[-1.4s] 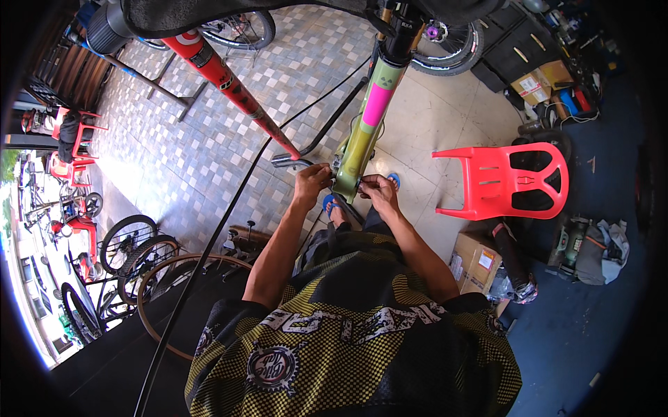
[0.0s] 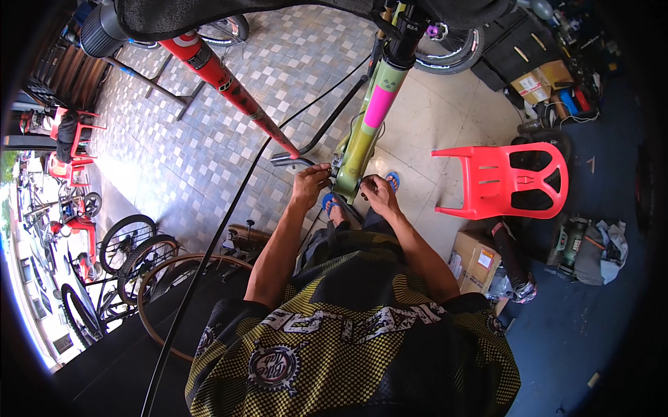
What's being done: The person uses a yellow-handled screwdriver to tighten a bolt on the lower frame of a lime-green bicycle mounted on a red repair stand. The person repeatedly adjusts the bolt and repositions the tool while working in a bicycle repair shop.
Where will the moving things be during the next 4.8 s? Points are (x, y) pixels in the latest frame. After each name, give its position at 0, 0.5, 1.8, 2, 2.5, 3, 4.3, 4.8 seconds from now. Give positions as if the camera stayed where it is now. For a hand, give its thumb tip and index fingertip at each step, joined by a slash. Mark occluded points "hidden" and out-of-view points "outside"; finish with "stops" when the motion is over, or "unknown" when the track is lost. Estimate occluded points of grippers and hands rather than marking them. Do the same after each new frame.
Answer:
left hand: (326, 169)/(328, 166) (327, 166)/(327, 162) (329, 169)/(331, 171) (328, 170)/(331, 170) (329, 170)/(330, 172) (327, 182)/(328, 173) stops

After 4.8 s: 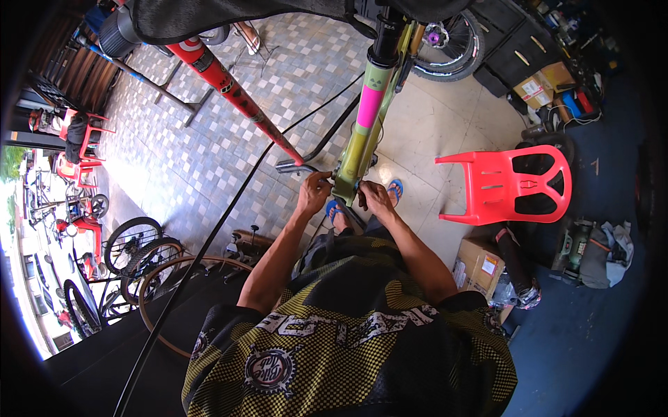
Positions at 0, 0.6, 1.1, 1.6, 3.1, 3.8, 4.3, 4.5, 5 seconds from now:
left hand: (327, 187)/(330, 177) (325, 188)/(328, 177) (327, 188)/(328, 176) (325, 188)/(329, 176) (352, 195)/(331, 178) stops

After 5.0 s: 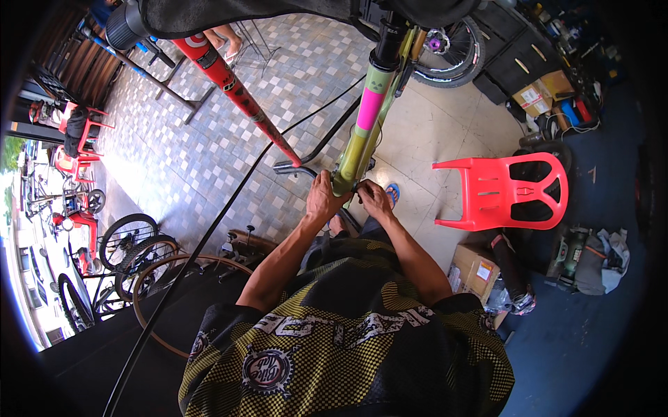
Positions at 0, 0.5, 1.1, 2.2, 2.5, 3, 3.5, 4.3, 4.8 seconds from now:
metal hex wrench: (358, 192) (358, 192) (381, 193) hidden hidden hidden hidden hidden hidden
left hand: (349, 196)/(330, 180) (349, 196)/(329, 180) (343, 196)/(324, 175) (434, 154)/(429, 153) (464, 107)/(455, 108) (508, 71)/(506, 66) (540, 65)/(538, 63) outside outside
right hand: (359, 185)/(357, 191) (360, 183)/(357, 192) (381, 185)/(378, 201) (478, 184)/(476, 190) (478, 145)/(477, 151) (510, 101)/(509, 104) (543, 77)/(542, 77) (544, 47)/(543, 47) (541, 43)/(540, 43)

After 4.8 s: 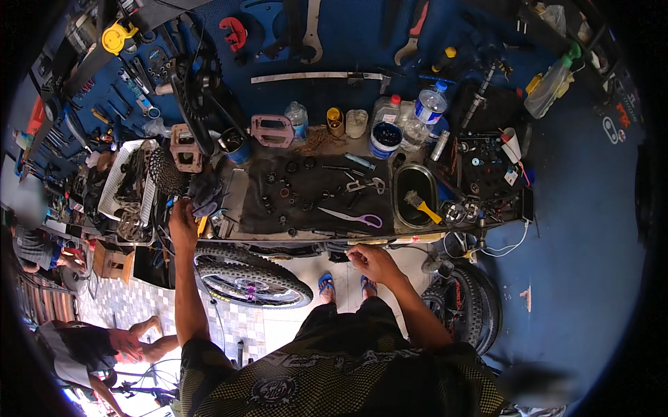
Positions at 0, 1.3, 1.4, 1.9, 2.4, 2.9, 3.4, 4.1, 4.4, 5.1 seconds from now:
yellow folding hex key set: (202, 223) (202, 223) (202, 223) (195, 212) (232, 279) (287, 398) outside outside outside outside
metal hex wrench: hidden (330, 255) (336, 258) (308, 267) (290, 274) (279, 381) outside outside outside hidden
left hand: (187, 207)/(188, 202) (207, 230)/(200, 223) (206, 224)/(197, 214) (206, 211)/(196, 204) (244, 278)/(234, 264) (294, 391)/(276, 386) outside outside outside outside
right hand: (351, 259)/(350, 254) (343, 261)/(341, 262) (343, 261)/(341, 262) (308, 270)/(308, 271) (293, 275)/(294, 276) (287, 379)/(289, 377) outside outside outside unknown

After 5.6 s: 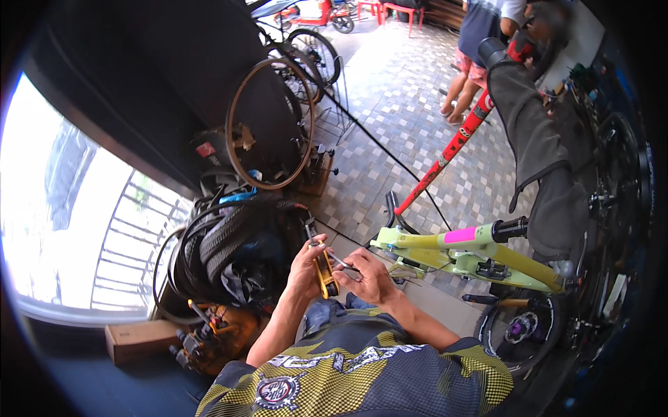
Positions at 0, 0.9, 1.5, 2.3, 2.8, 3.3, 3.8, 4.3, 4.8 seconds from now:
yellow folding hex key set: (324, 273) (373, 199) (370, 214) (372, 215) (376, 214) (375, 208) stops
metal hex wrench: (341, 263) (401, 274) (374, 281) (371, 280) (366, 283) (380, 276) stops
left hand: (318, 241)/(323, 236) (406, 213)/(400, 213) (401, 229)/(396, 229) (403, 232)/(399, 233) (401, 230)/(393, 231) (396, 229)/(395, 231) stops
right hand: (338, 274)/(345, 264) (400, 283)/(395, 285) (374, 283)/(368, 286) (369, 283)/(363, 287) (371, 284)/(368, 284) (378, 280)/(378, 279) (376, 273)/(377, 271) (380, 271)/(383, 271) (383, 276)/(386, 272)

